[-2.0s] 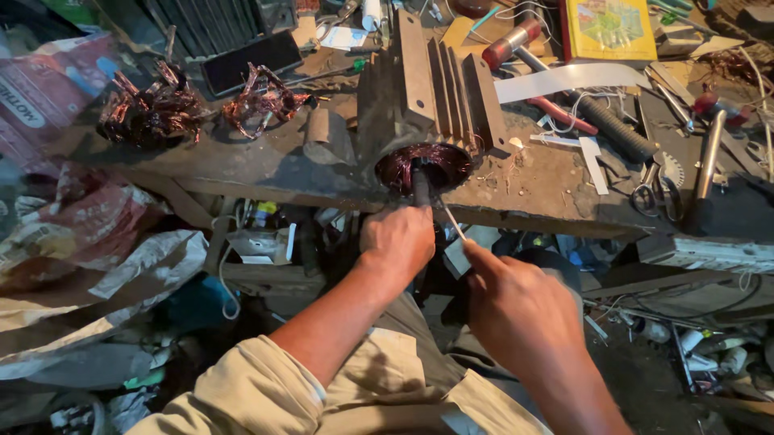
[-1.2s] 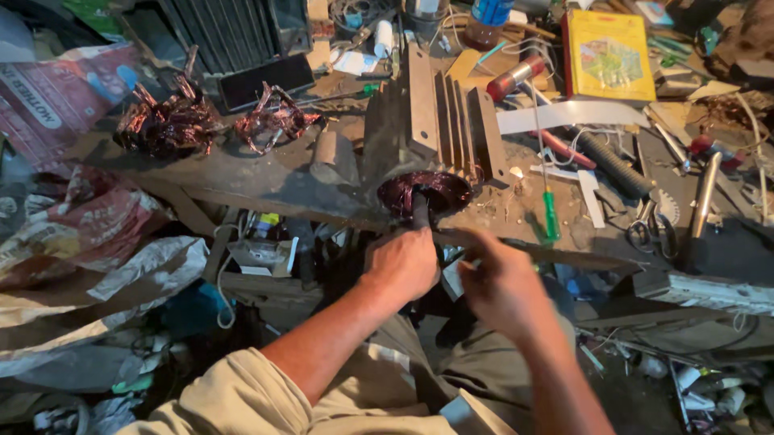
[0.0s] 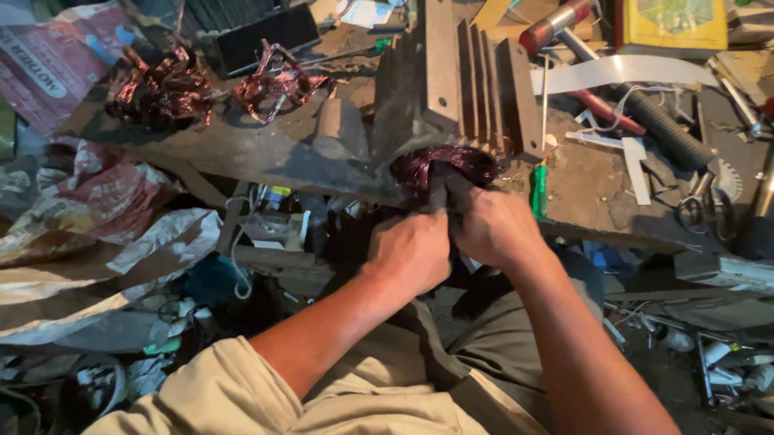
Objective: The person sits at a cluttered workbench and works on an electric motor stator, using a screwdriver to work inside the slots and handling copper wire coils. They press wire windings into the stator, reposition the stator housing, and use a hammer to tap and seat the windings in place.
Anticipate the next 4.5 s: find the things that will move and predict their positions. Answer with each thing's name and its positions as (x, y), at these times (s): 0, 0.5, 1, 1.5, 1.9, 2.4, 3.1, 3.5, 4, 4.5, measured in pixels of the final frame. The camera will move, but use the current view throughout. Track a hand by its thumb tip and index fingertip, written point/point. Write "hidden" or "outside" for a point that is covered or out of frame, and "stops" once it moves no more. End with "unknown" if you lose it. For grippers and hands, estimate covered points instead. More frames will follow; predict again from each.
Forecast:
left hand: (434, 244)/(436, 214) (434, 239)/(435, 225) (428, 232)/(428, 218) (415, 206)/(410, 210) (421, 217)/(417, 222) stops
right hand: (455, 219)/(461, 203) (451, 219)/(461, 200) (447, 218)/(458, 212) (442, 211)/(459, 222) (437, 235)/(443, 226) (426, 263)/(444, 220) (419, 246)/(426, 236) (442, 234)/(452, 240) (449, 232)/(460, 237) (437, 240)/(451, 228)

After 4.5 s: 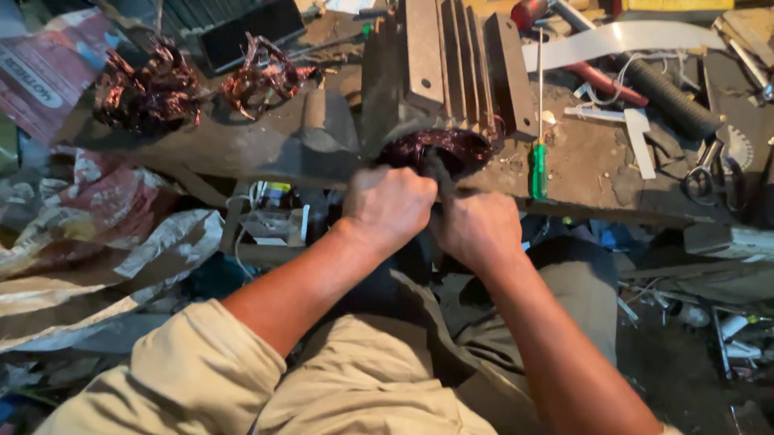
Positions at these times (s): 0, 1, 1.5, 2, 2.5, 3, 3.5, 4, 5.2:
white insulation paper strip: (640, 143) (640, 143) (640, 143) (642, 154) (636, 200) (560, 228) (561, 237) (595, 180) (631, 143)
large metal scissors: (714, 155) (714, 155) (714, 155) (714, 155) (714, 155) (714, 155) (731, 150) (669, 256) (659, 150)
left hand: (419, 197)/(416, 203) (419, 199)/(416, 205) (419, 255)/(419, 208) (427, 315)/(439, 271) (540, 280)/(536, 262) (567, 215)/(558, 226) (565, 219)/(567, 220) (600, 147)/(600, 157) (645, 112)/(634, 110)
right hand: (434, 215)/(448, 203) (445, 209)/(448, 214) (540, 212)/(564, 186) (608, 221)/(644, 173) (662, 234)/(673, 231) (700, 189)/(733, 172) (727, 178)/(747, 178) (694, 300)/(643, 300) (630, 189)/(663, 197)

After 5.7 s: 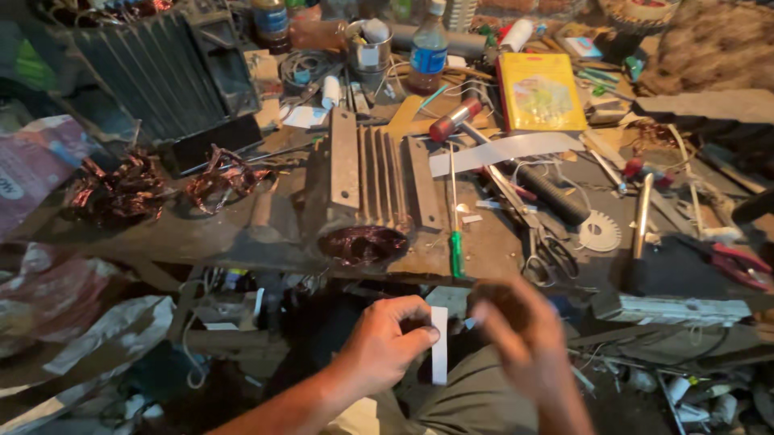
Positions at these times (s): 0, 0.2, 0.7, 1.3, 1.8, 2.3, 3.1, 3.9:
white insulation paper strip: (439, 344) (420, 336) (378, 359) (352, 328) (336, 372) (343, 375) (333, 375) (360, 273)
left hand: (433, 333)/(435, 330) (420, 338)/(420, 342) (369, 357)/(379, 339) (342, 345)/(354, 320) (300, 384)/(298, 377) (298, 398)/(302, 385) (297, 386)/(299, 376) (283, 291)/(282, 276)
right hand: (481, 313)/(479, 301) (421, 356)/(424, 346) (382, 377)/(387, 348) (360, 337)/(366, 327) (345, 384)/(342, 366) (361, 382)/(359, 372) (350, 389)/(348, 371) (358, 276)/(364, 274)

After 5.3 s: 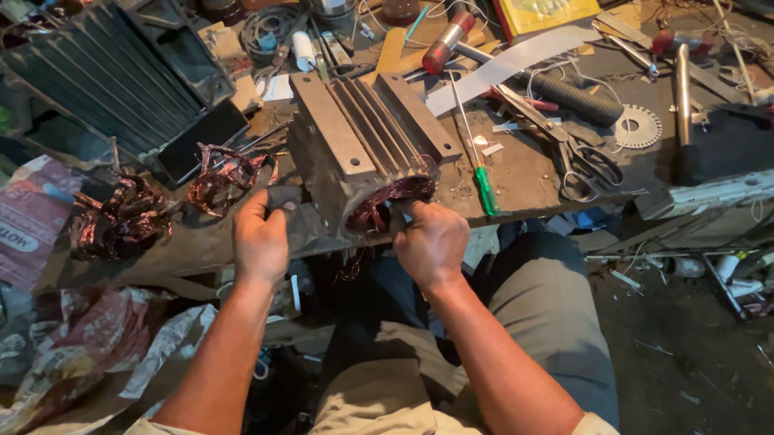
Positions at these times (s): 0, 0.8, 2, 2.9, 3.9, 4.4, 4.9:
white insulation paper strip: (406, 217) hidden hidden hidden (405, 246) stops
short grey metal cylinder: (285, 205) (284, 206) (285, 233) stops
left hand: (287, 207)/(296, 198) (281, 210)/(295, 197) (382, 237)/(381, 244) (389, 244)/(388, 247) (387, 239)/(385, 246) (386, 249)/(386, 244) (384, 246)/(382, 250)
right hand: (395, 214)/(400, 210) (388, 215)/(402, 222) (397, 230)/(407, 230) (404, 272)/(418, 253) (401, 281)/(416, 246) (404, 286)/(421, 258) (398, 269)/(405, 246)

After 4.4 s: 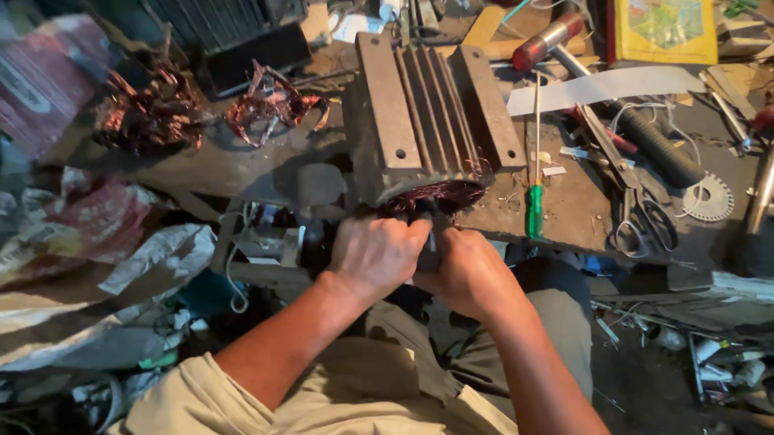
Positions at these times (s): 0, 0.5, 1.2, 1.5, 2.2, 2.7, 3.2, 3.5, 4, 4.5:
left hand: (413, 238)/(415, 232) (414, 234)/(410, 238) (417, 240)/(414, 240) (421, 237)/(422, 234) (419, 238)/(420, 236) (417, 246)/(415, 247) (416, 245)/(414, 249) (421, 238)/(423, 245) (418, 240)/(419, 243) (418, 246)/(413, 251)
right hand: (418, 279)/(443, 257) (419, 262)/(432, 240) (415, 269)/(427, 246) (422, 274)/(431, 265) (426, 263)/(442, 266) (426, 274)/(445, 270) (426, 269)/(448, 266) (430, 268)/(443, 267) (423, 271)/(443, 269) (426, 279)/(444, 258)

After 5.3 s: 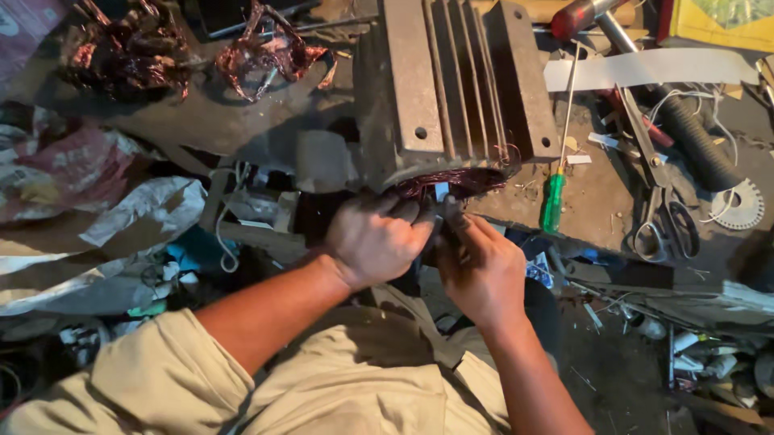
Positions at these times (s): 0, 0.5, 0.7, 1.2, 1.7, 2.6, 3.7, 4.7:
white insulation paper strip: (441, 192) (443, 196) (440, 229) (446, 232) (437, 234) (438, 246) (435, 242) hidden
left hand: (417, 229)/(427, 213) (425, 224)/(422, 227) (423, 227)/(421, 227) (427, 229)/(423, 231) (422, 223)/(429, 219) (428, 226)/(426, 227) (422, 230)/(420, 229) (430, 228)/(427, 230)
right hand: (444, 244)/(446, 221) (445, 240)/(458, 231) (434, 247)/(458, 254) (437, 247)/(457, 247) (448, 250)/(461, 256) (442, 248)/(461, 252) (428, 269)/(453, 238) (441, 258)/(461, 244)

